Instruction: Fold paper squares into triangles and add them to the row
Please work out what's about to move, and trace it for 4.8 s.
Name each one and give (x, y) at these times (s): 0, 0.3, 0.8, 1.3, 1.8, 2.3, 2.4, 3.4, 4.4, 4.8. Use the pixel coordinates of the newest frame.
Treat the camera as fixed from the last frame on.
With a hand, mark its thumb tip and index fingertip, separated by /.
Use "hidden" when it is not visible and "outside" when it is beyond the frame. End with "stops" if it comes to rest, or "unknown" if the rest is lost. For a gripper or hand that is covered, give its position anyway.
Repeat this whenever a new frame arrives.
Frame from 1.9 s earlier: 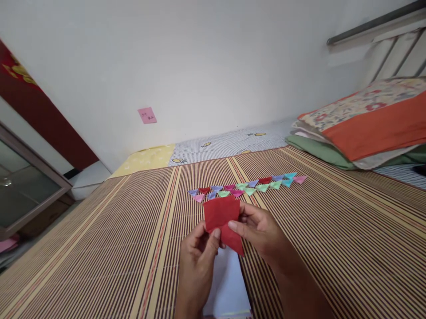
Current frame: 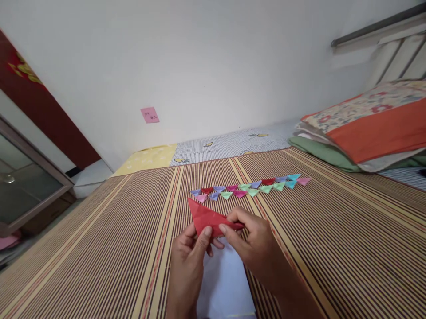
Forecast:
red paper square: (210, 220) (207, 221) (227, 225) (225, 236) (232, 257) hidden hidden hidden hidden hidden
left hand: (210, 225)/(217, 229) (207, 224)/(212, 230) (226, 233)/(229, 241) (222, 230)/(217, 242) (239, 271)/(234, 274) unknown
right hand: (224, 224)/(230, 237) (229, 220)/(233, 222) (230, 221)/(235, 236) (229, 228)/(230, 240) (262, 260)/(271, 280) unknown

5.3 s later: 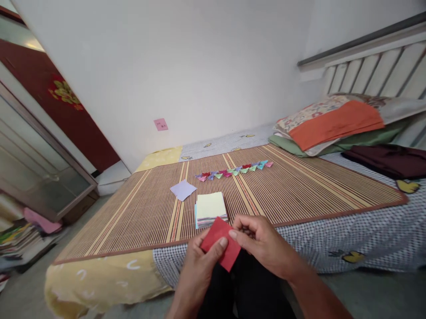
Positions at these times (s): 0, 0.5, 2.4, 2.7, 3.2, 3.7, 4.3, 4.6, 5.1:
red paper square: (222, 243) (230, 184) (239, 220) (234, 225) stops
lavender paper square: (183, 190) hidden (174, 210) (180, 220) (185, 217) (188, 217) (182, 221) (182, 221) (182, 217)
right hand: (229, 229)/(240, 240) (234, 181)/(238, 184) (225, 204)/(228, 204) (222, 214)/(224, 212) stops

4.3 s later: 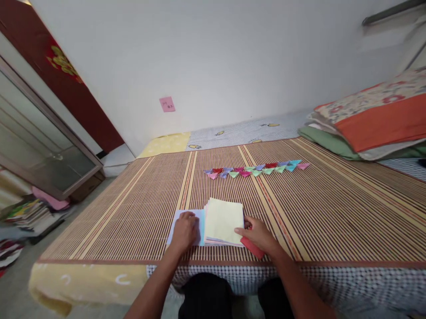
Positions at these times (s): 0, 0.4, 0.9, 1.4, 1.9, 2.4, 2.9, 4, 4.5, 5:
red paper square: (252, 247) (251, 247) (250, 246) (247, 243) (217, 248) (214, 244) (216, 234) (251, 230) (247, 230) (243, 234)
lavender paper square: (185, 226) (185, 226) (185, 226) (185, 226) (185, 226) (179, 215) hidden (235, 248) hidden hidden
stack of colored paper squares: (223, 222) (224, 222) (225, 221) (217, 215) (198, 225) (196, 224) (193, 216) (226, 215) (225, 217) (220, 221)
left hand: (200, 224)/(201, 217) (207, 213)/(204, 208) (219, 215)/(212, 208) (208, 213)/(209, 207) (187, 221)/(186, 218) (186, 217)/(186, 215) (183, 207)/(183, 205) (207, 206)/(217, 204) (204, 211)/(216, 212) (202, 215)/(200, 211)
right hand: (237, 229)/(237, 224) (237, 229)/(238, 225) (236, 229)/(236, 224) (226, 222)/(226, 212) (207, 228)/(212, 220) (208, 219)/(210, 216) (205, 212)/(202, 212) (235, 211)/(236, 209) (234, 209)/(231, 209) (231, 214)/(231, 213)

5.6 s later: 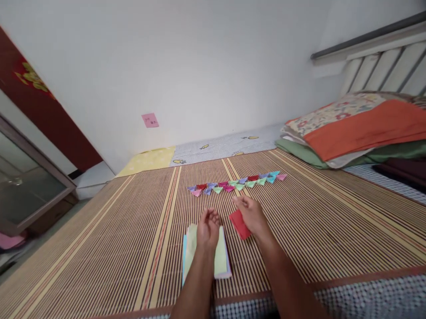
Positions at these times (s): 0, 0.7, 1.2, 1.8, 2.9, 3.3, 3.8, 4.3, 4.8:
red paper square: (240, 224) (223, 218) (220, 205) (214, 209) (209, 202) (205, 208) (205, 202) (209, 213) (207, 211)
left hand: (208, 201)/(213, 201) (216, 209)/(215, 215) (185, 209)/(186, 209) (188, 223)/(185, 217) (209, 210)/(204, 207) (200, 208)/(199, 214) (200, 207)/(200, 211) (202, 209)/(200, 217) (200, 209)/(202, 204)
right hand: (231, 195)/(232, 203) (219, 194)/(220, 197) (224, 199)/(226, 203) (222, 206)/(221, 213) (219, 195)/(219, 200) (207, 205)/(208, 208) (213, 204)/(217, 211) (214, 204)/(214, 203) (210, 203)/(215, 211)

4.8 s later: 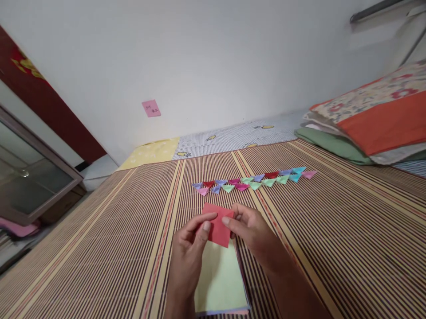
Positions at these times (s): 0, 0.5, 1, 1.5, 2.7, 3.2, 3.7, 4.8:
red paper square: (218, 224) (213, 233) (217, 238) (218, 234) (214, 227) (216, 228) (216, 229) (222, 232)
left hand: (209, 222)/(212, 213) (201, 216)/(212, 218) (204, 215)/(218, 222) (218, 226)/(215, 228) (214, 221)/(212, 221) (213, 220)/(209, 228) (215, 221)/(208, 229) (224, 222)/(215, 215)
right hand: (223, 214)/(230, 223) (228, 236)/(217, 226) (225, 233)/(216, 235) (222, 224)/(222, 231) (221, 218)/(223, 226) (222, 218)/(227, 229) (223, 217)/(229, 230) (224, 213)/(224, 222)

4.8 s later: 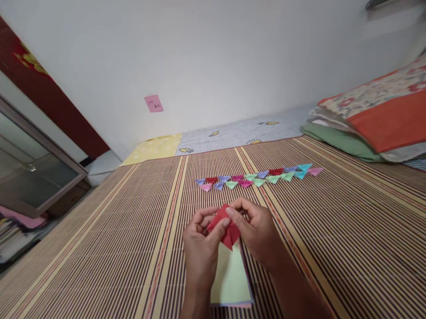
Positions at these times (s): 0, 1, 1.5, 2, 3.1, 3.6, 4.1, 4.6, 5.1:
red paper square: (226, 227) (224, 229) (225, 228) (226, 228) (230, 229) (232, 234) (234, 235) (239, 233) (220, 210)
left hand: (228, 216)/(219, 210) (224, 221)/(224, 222) (224, 219)/(225, 219) (225, 219)/(226, 220) (233, 222)/(233, 223) (228, 220)/(228, 227) (229, 220)/(227, 229) (232, 222)/(229, 232) (213, 212)/(210, 220)
right hand: (228, 208)/(228, 217) (222, 221)/(227, 226) (225, 214)/(235, 227) (235, 216)/(234, 211) (238, 214)/(245, 222) (237, 218)/(241, 218) (233, 216)/(238, 225) (241, 206)/(251, 223) (240, 201)/(236, 201)

